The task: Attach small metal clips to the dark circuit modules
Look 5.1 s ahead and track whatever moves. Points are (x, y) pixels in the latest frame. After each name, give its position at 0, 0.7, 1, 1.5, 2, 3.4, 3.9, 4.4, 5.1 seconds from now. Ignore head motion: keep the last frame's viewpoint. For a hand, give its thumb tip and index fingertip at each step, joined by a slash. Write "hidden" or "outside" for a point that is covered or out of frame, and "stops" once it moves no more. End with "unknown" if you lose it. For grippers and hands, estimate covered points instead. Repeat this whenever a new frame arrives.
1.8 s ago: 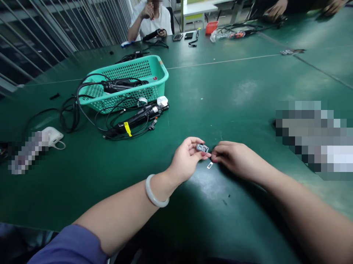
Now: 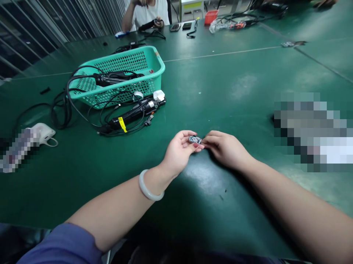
small dark circuit module: (195, 139) (193, 139) (193, 139) (192, 140) (196, 142) (201, 142) (205, 139) (194, 143) (135, 156)
small rectangular metal clip: (205, 153) (205, 151) (205, 150) (208, 145) (201, 143) (202, 142) (206, 140) hidden hidden
left hand: (199, 143)/(195, 135) (198, 142)/(193, 134) (197, 142)/(192, 134) (196, 142)/(192, 135) (202, 146)/(196, 137) (206, 148)/(200, 138) (208, 154)/(204, 137) (195, 143)/(194, 137) (139, 157)/(141, 155)
right hand: (206, 145)/(201, 149) (207, 146)/(203, 149) (211, 148)/(210, 150) (215, 142)/(214, 145) (208, 140)/(204, 144) (208, 143)/(205, 142) (213, 139)/(207, 138) (200, 146)/(197, 143) (219, 133)/(215, 132)

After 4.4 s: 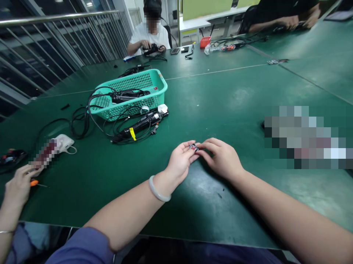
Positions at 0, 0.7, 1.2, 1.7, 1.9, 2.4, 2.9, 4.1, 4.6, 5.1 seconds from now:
small dark circuit module: (194, 147) (144, 160) (139, 155) (192, 141) (197, 146) (193, 142) (199, 147) stops
small rectangular metal clip: hidden hidden (146, 162) (201, 155) stops
left hand: (195, 147)/(194, 142) (148, 161)/(149, 159) (144, 152)/(143, 149) (197, 140)/(198, 139) (199, 142)/(199, 141) (195, 142)/(196, 139) (206, 153)/(204, 140) (204, 153)/(204, 139) (204, 155)/(204, 139) (205, 156)/(204, 140)
right hand: (199, 150)/(197, 147) (215, 138)/(212, 138) (213, 139)/(209, 140) (212, 146)/(208, 146) (207, 150)/(203, 145) (208, 150)/(205, 151) (206, 148)/(205, 145) (204, 147)/(203, 142) (204, 148)/(203, 143) (202, 150)/(203, 146)

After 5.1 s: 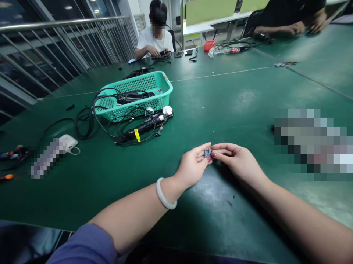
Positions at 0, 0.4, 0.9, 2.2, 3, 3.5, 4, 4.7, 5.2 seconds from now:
small dark circuit module: (208, 153) (209, 154) (209, 153) (197, 144) (203, 151) (208, 153) (212, 157) (210, 157) (195, 141)
left hand: (213, 160)/(212, 143) (216, 162)/(215, 145) (212, 156)/(217, 149) (203, 146)/(202, 140) (213, 155)/(202, 147) (217, 160)/(210, 150) (220, 165)/(215, 152) (220, 165)/(210, 154) (202, 143)/(192, 141)
right hand: (211, 153)/(211, 149) (212, 154)/(213, 150) (212, 156)/(214, 153) (213, 156)/(210, 158) (219, 154)/(217, 157) (221, 151)/(218, 155) (223, 154)/(221, 159) (217, 156)/(215, 158) (212, 156)/(209, 155)

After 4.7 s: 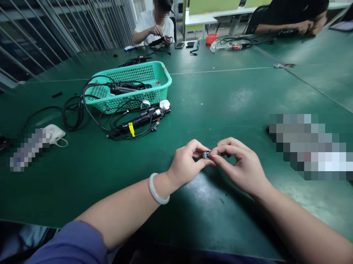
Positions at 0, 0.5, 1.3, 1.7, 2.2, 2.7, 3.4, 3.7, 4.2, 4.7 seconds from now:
small dark circuit module: (206, 155) (191, 139) (196, 144) (198, 143) (199, 145) (208, 154) (201, 147) (199, 146) (201, 150) (198, 148)
small rectangular metal clip: (205, 157) (205, 157) (205, 157) (205, 157) (205, 157) (205, 157) (205, 157) (209, 161) (210, 151) (208, 149)
left hand: (215, 163)/(206, 153) (199, 140)/(189, 138) (204, 147)/(194, 141) (205, 147)/(195, 141) (207, 149)/(198, 143) (214, 155)/(207, 149) (208, 148)/(201, 143) (205, 148)/(197, 141) (209, 156)/(203, 146) (206, 152)/(202, 143)
right hand: (213, 154)/(211, 157) (207, 154)/(204, 153) (207, 150)/(203, 153) (209, 153)/(205, 155) (209, 148)/(204, 152) (213, 149)/(209, 155) (215, 150)/(212, 151) (211, 159)/(211, 163) (215, 150)/(212, 151) (215, 153)/(213, 152)

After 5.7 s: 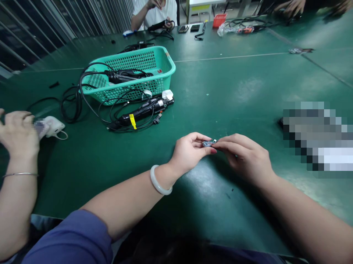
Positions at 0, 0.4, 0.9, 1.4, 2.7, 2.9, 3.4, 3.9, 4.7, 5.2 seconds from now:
small dark circuit module: (208, 144) (207, 142) (205, 140) (205, 141) (203, 138) (202, 138) (203, 138) (204, 138) (205, 139) (208, 143)
small rectangular metal clip: (214, 141) (214, 141) hidden hidden (216, 159) (216, 159) (213, 159) (213, 154) (212, 147) (222, 141)
left hand: (222, 154)/(211, 141) (218, 148)/(208, 138) (215, 146)/(207, 136) (216, 146)/(207, 137) (205, 140)/(207, 132) (206, 140)/(207, 132) (208, 141)/(207, 132) (208, 141)/(207, 132) (210, 143)/(208, 131) (214, 149)/(210, 140)
right hand: (221, 147)/(211, 148) (220, 143)/(215, 141) (213, 144)/(211, 141) (219, 142)/(210, 142) (215, 142)/(211, 145) (223, 135)/(218, 134) (211, 161)/(212, 158) (212, 147)/(207, 150) (217, 144)/(215, 148) (229, 139)/(225, 143)

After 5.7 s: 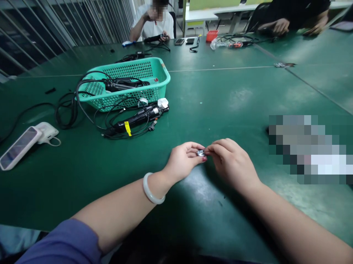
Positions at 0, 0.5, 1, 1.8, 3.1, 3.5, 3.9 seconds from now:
small dark circuit module: (201, 153) (200, 153) (201, 152) (197, 144) (146, 157) (188, 152) (196, 144)
small rectangular metal clip: (202, 153) (201, 153) (202, 152) (198, 145) hidden hidden (209, 151)
left hand: (208, 160)/(204, 150) (207, 160)/(204, 149) (207, 158)/(203, 148) (198, 144)/(199, 136) (151, 158)/(146, 155) (192, 153)/(189, 152) (203, 144)/(200, 142)
right hand: (210, 150)/(206, 153) (207, 152)/(205, 153) (211, 150)/(205, 148) (201, 150)/(200, 145) (210, 147)/(205, 146) (210, 147)/(206, 146) (218, 150)/(210, 148)

